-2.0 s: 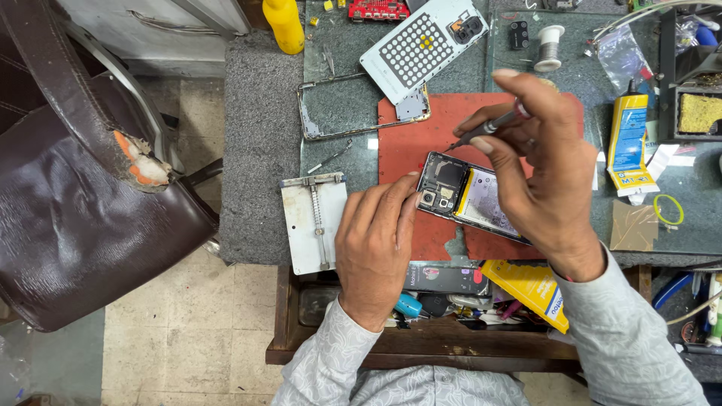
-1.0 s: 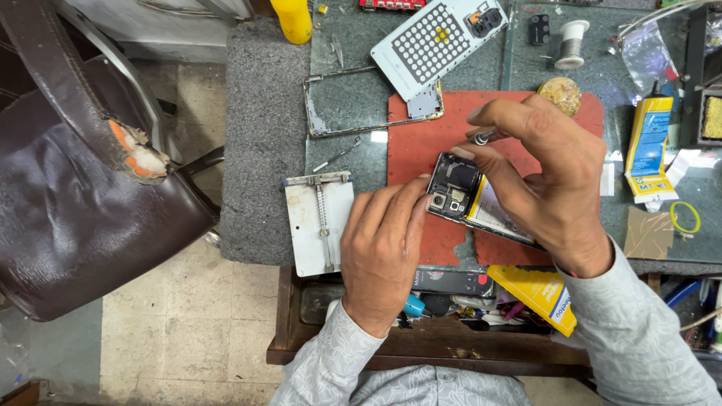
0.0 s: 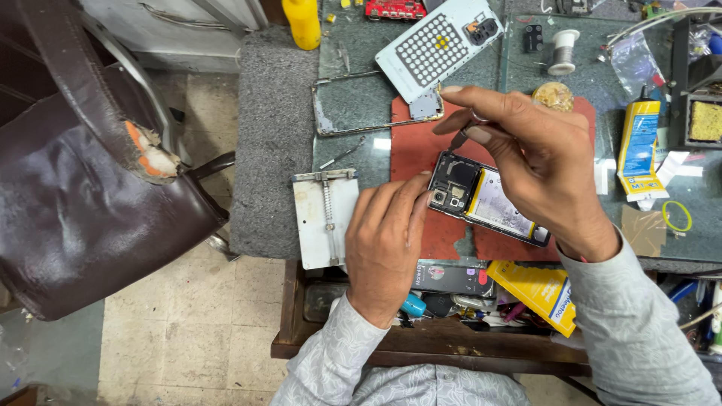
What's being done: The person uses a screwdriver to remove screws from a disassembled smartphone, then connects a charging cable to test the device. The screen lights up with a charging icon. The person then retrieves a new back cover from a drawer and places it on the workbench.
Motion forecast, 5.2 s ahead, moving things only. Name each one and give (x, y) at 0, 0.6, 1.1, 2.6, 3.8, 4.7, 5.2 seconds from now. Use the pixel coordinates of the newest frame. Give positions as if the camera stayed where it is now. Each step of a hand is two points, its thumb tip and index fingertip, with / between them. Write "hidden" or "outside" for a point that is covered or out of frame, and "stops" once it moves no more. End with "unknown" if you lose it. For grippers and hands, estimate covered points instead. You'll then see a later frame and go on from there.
grey precision screwdriver with red cap: (466, 131) (473, 134) (479, 135) (584, 175) (601, 327) (515, 306) hidden
yellow Meetoo cardboard box: (535, 292) (535, 292) (535, 292) (535, 292) (535, 292) (535, 292) (543, 275)
left hand: (428, 197)/(426, 174) (429, 198)/(427, 175) (428, 197)/(426, 174) (441, 222)/(438, 209) (455, 325)/(438, 314) (407, 300)/(406, 270) (392, 285)/(388, 269)
right hand: (472, 129)/(450, 91) (473, 135)/(469, 103) (480, 130)/(480, 99) (581, 188)/(633, 134) (637, 328)/(590, 300) (496, 302)/(491, 286) (486, 279)/(499, 262)

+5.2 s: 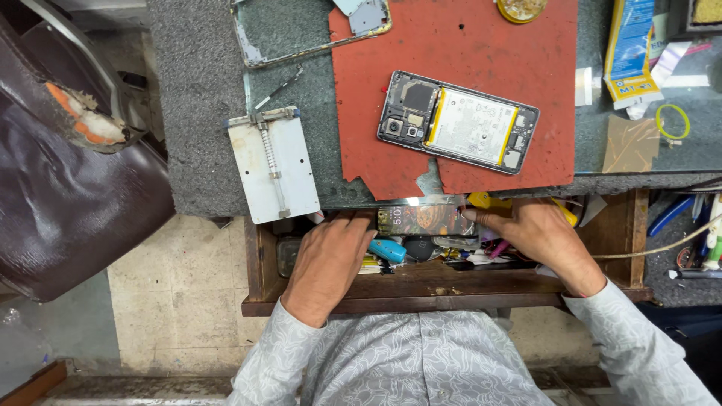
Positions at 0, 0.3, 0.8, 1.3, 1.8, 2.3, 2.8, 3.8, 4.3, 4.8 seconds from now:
grey precision screwdriver with red cap: hidden hidden hidden (506, 209) (506, 207) (506, 206) (499, 209) (485, 232) (477, 245) (469, 247)
yellow Meetoo cardboard box: (530, 208) (525, 206) (504, 222) (547, 215) (533, 215) stops
right hand: (473, 218)/(488, 200) (473, 225)/(474, 210) (483, 214)/(496, 190) (489, 231)/(504, 204) (478, 219)/(490, 196) (483, 215)/(486, 202) (472, 226)/(478, 204) (474, 210)/(490, 190) (467, 246)/(473, 232) (467, 247)/(465, 230)

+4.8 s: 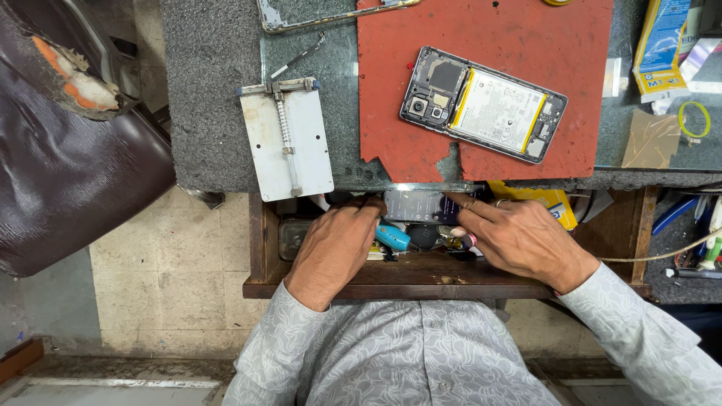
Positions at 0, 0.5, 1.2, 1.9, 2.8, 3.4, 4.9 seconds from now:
grey precision screwdriver with red cap: (470, 238) (487, 220) hidden hidden (539, 85) (544, 78) (492, 109)
black smartphone with working screen: (428, 205) (427, 206) (453, 207) (481, 215) hidden hidden hidden
left hand: (375, 221)/(374, 211) (383, 222)/(381, 204) (428, 233)/(442, 184) (472, 247)/(468, 210) (450, 244)/(461, 225) (398, 89)/(413, 60) (407, 66)/(395, 47)
right hand: (469, 238)/(467, 222) (477, 217)/(481, 205) (457, 229)/(466, 179) (527, 264)/(526, 224) (515, 93)/(574, 62) (513, 86)/(584, 58) (476, 115)/(526, 114)

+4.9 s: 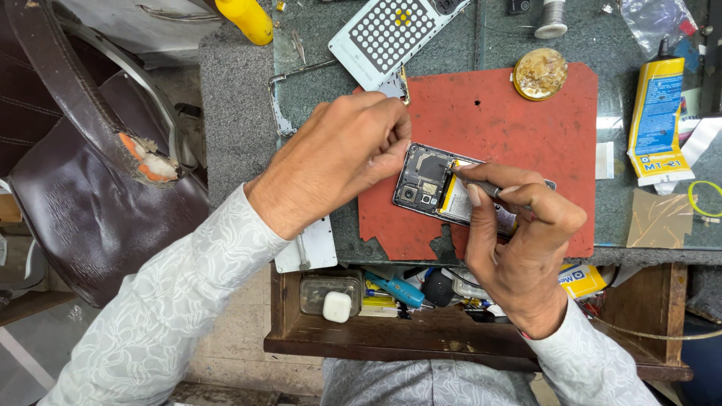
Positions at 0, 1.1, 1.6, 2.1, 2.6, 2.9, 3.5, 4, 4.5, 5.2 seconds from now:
grey precision screwdriver with red cap: (487, 188) (479, 136) (467, 119) (439, 135) (437, 124) (440, 123) (477, 116) (514, 157) (573, 174) (593, 211)
left hand: (407, 149)/(395, 134) (365, 162)/(348, 170) (382, 189)/(370, 191) (391, 194)/(384, 168) (411, 207)/(401, 166) (408, 205)/(400, 167) (409, 205)/(403, 168) (389, 214)/(385, 211) (371, 220)/(357, 197) (419, 227)/(391, 179)
right hand: (475, 190)/(516, 197) (463, 135)/(494, 102) (443, 134)/(459, 87) (462, 130)/(462, 105) (474, 151)/(444, 124) (473, 147)/(442, 119) (511, 140)/(465, 115) (528, 160)/(518, 148) (586, 177)/(584, 168) (588, 217)/(597, 215)

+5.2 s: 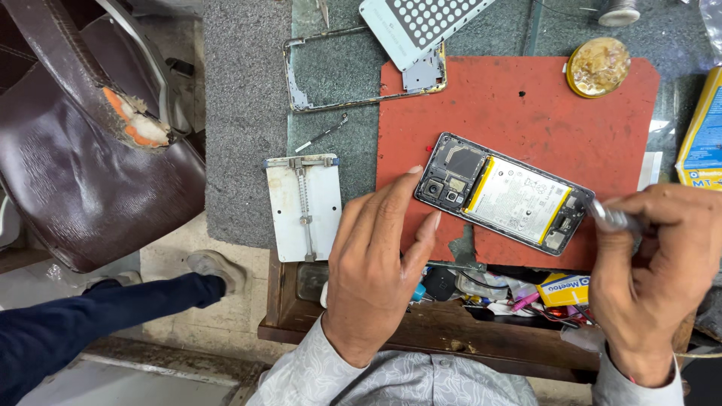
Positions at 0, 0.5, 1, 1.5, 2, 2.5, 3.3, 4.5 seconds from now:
grey precision screwdriver with red cap: (616, 219) (577, 237) (567, 237) (559, 232) (559, 229) (558, 225) (562, 229) (614, 230)
opened smartphone with exposed battery: (504, 194) (511, 194) (521, 194) (520, 191) (515, 190) (517, 189) (511, 193) (481, 207)
black motherboard cover plate: (458, 164) (471, 155) (499, 149) (475, 139) (485, 141) (474, 134) (490, 144) (477, 157)
left hand: (434, 220)/(412, 168) (461, 204)/(439, 132) (460, 185)/(478, 88) (455, 162)/(495, 80) (477, 171)/(468, 58) (459, 145)/(504, 71) (455, 170)/(486, 71) (436, 177)/(466, 114)
right hand: (609, 224)/(620, 223) (515, 255)/(579, 192) (504, 251)/(574, 199) (500, 247)/(568, 194) (500, 243)/(566, 191) (499, 241)/(565, 188) (503, 248)/(563, 198) (593, 223)/(617, 224)

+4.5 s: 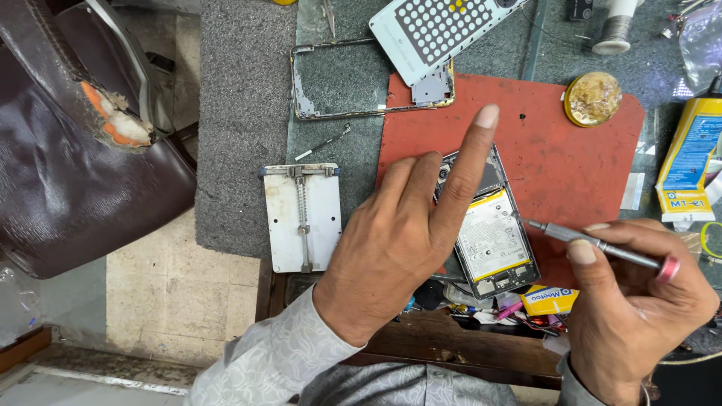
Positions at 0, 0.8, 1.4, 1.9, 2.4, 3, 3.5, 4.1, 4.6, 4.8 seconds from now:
grey precision screwdriver with red cap: (598, 245) (557, 220) (616, 180) (582, 143) (569, 143) (610, 130) (561, 123) (520, 114) (524, 105) (534, 93)
black motherboard cover plate: (483, 174) (488, 171) (476, 158) (476, 157) (491, 170) (494, 171) (494, 171) (489, 166) (483, 155) (478, 154)
left hand: (433, 189)/(472, 131) (484, 203)/(504, 77) (457, 165)/(508, 130) (475, 174)/(504, 131) (484, 186)/(498, 127) (483, 182)/(490, 130) (476, 176)/(489, 130) (487, 184)/(477, 125) (481, 168)/(468, 99) (477, 168)/(458, 81)
right hand: (578, 238)/(600, 239) (572, 210)/(555, 210) (599, 180)/(605, 174) (554, 141)/(633, 102) (553, 143)/(611, 119) (567, 132)/(665, 102) (527, 119)/(596, 86) (522, 123)/(526, 76) (530, 107)/(533, 41) (548, 79)/(568, 25)

